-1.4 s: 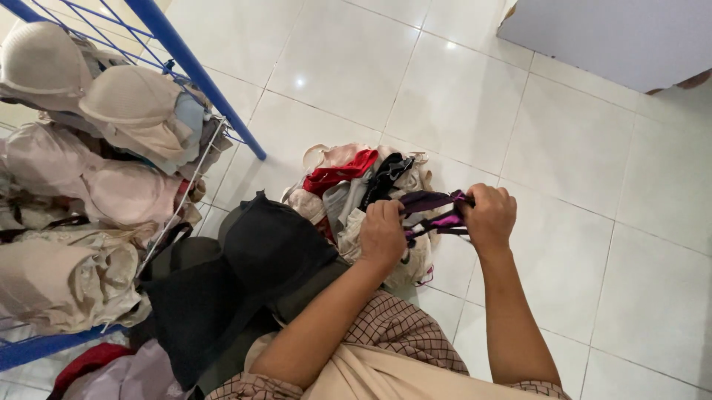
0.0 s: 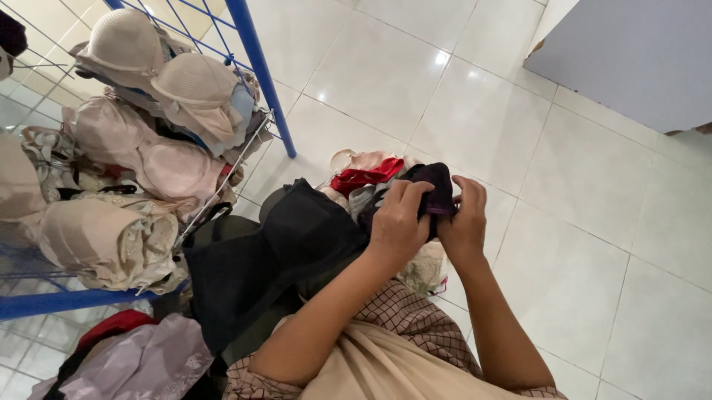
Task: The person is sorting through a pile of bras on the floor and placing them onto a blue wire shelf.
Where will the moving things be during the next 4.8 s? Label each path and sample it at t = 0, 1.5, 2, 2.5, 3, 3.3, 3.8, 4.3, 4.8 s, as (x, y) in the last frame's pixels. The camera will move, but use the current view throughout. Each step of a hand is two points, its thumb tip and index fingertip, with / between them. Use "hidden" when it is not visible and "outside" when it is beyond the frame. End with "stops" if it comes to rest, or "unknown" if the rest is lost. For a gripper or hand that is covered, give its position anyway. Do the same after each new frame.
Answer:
purple and black lace bra: (428, 194) (299, 259) (302, 260) (282, 261) (261, 271) stops
cream lace bralette: (405, 264) (405, 264) (405, 264) (405, 264) (405, 264) (395, 230) (431, 205) (446, 187) (457, 181)
left hand: (423, 213)/(426, 184) (204, 353)/(203, 311) (226, 339)/(204, 306) (239, 293)/(213, 264) (416, 228)/(426, 199) (385, 256)/(385, 232) (429, 243)/(410, 201) (430, 216)/(409, 177) (401, 207)/(399, 180)
right hand: (444, 206)/(454, 177) (354, 226)/(331, 214) (363, 246)/(341, 210) (321, 248)/(318, 206) (398, 229)/(400, 213) (390, 241)/(401, 227) (438, 201)/(430, 195) (461, 197)/(455, 180) (500, 187)/(489, 168)

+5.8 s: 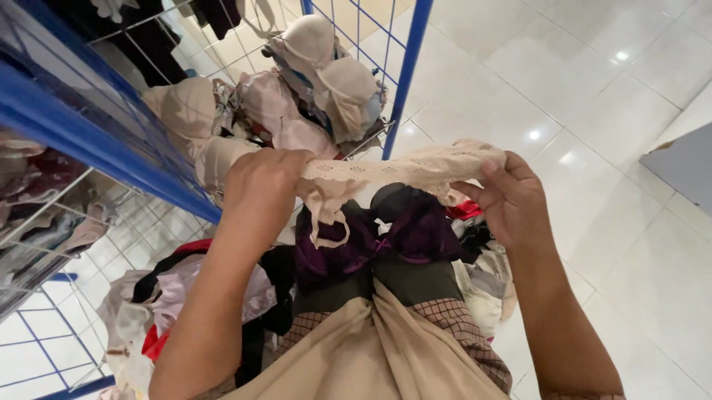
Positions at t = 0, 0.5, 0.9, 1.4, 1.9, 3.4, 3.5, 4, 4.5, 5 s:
cream lace bralette: (395, 174) (372, 223) (369, 224) (370, 221) (379, 218) (388, 219) stops
white sports bra with cartoon print: (481, 302) (481, 302) (481, 302) hidden hidden (478, 287) (461, 251) (532, 223) (544, 238) (602, 237)
left hand: (302, 184)/(311, 163) (305, 272)/(312, 251) (298, 280)/(309, 263) (357, 240)/(339, 200) (349, 244)/(321, 198) (458, 272)/(461, 259) (460, 271)/(462, 254) (515, 264)/(500, 212) (519, 252)/(514, 207) (507, 243)/(518, 222)
right hand: (494, 163)/(484, 156) (448, 235)/(446, 235) (457, 230)/(462, 230) (386, 222)/(393, 186) (412, 232)/(429, 186) (450, 266)/(456, 259) (468, 256)/(470, 253) (549, 229)/(540, 219) (565, 228)/(556, 221) (656, 231)/(645, 218)

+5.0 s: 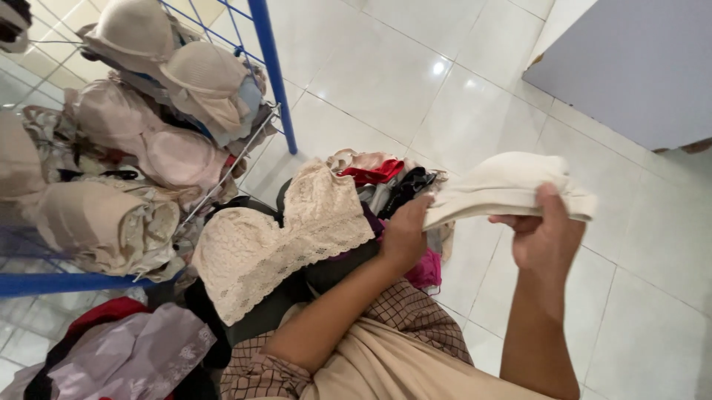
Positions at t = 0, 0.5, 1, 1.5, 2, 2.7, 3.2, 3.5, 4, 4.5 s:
white sports bra with cartoon print: (506, 191) (341, 181) (277, 233) (275, 235) (271, 233) (270, 225) stops
hot pink bra: (423, 267) (423, 267) (423, 267) (423, 267) (423, 267) (423, 267) (418, 258) (403, 236) (437, 190) (435, 174)
left hand: (423, 219)/(428, 197) (187, 242)/(200, 208) (216, 319)/(214, 292) (220, 326)/(219, 306) (247, 268)/(219, 240) (370, 234)/(370, 207) (392, 251)/(392, 233) (391, 242)/(385, 234) (417, 232)/(404, 191) (419, 204)/(416, 170)
right hand: (546, 187)/(536, 172) (458, 139)/(425, 139) (363, 215)/(360, 212) (371, 208)/(375, 194) (310, 224)/(324, 178) (403, 225)/(404, 224) (374, 239)/(376, 226) (400, 217)/(402, 214) (468, 177)/(463, 169) (457, 187)/(461, 166)

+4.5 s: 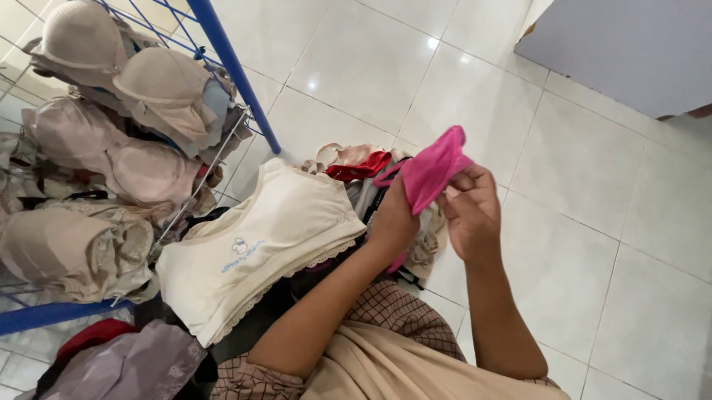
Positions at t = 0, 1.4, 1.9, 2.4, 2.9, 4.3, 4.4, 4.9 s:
hot pink bra: (429, 172) (254, 214) (259, 258) (263, 263) (264, 265) (265, 248) stops
left hand: (415, 204)/(409, 169) (78, 275)/(52, 247) (186, 332)/(170, 308) (205, 334)/(181, 313) (201, 341)/(140, 325) (254, 243)/(246, 248) (250, 242)/(246, 248) (248, 242)/(241, 237)
right hand: (452, 188)/(455, 165) (394, 143)/(397, 128) (347, 191)/(351, 164) (373, 210)/(360, 178) (215, 282)/(220, 265) (306, 161)/(312, 166) (300, 169)/(307, 172) (298, 170)/(309, 160)

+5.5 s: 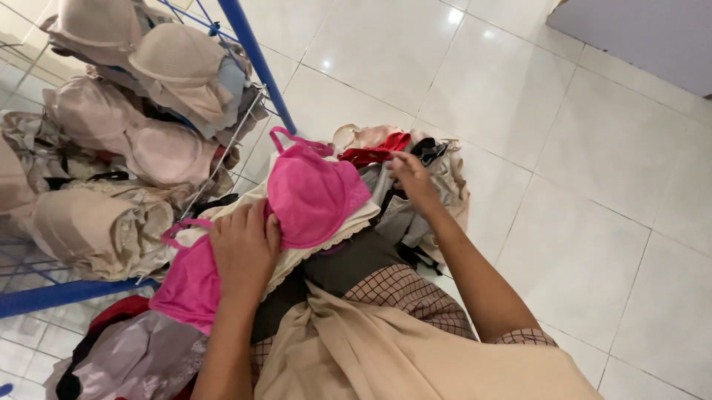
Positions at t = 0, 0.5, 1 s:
light gray bra: (403, 222) (414, 205) (418, 186)
left hand: (274, 218)/(262, 199) (423, 224)/(428, 208) (419, 242)/(413, 200)
right hand: (395, 164)/(389, 156) (422, 216)/(441, 214) (451, 189)/(440, 184)

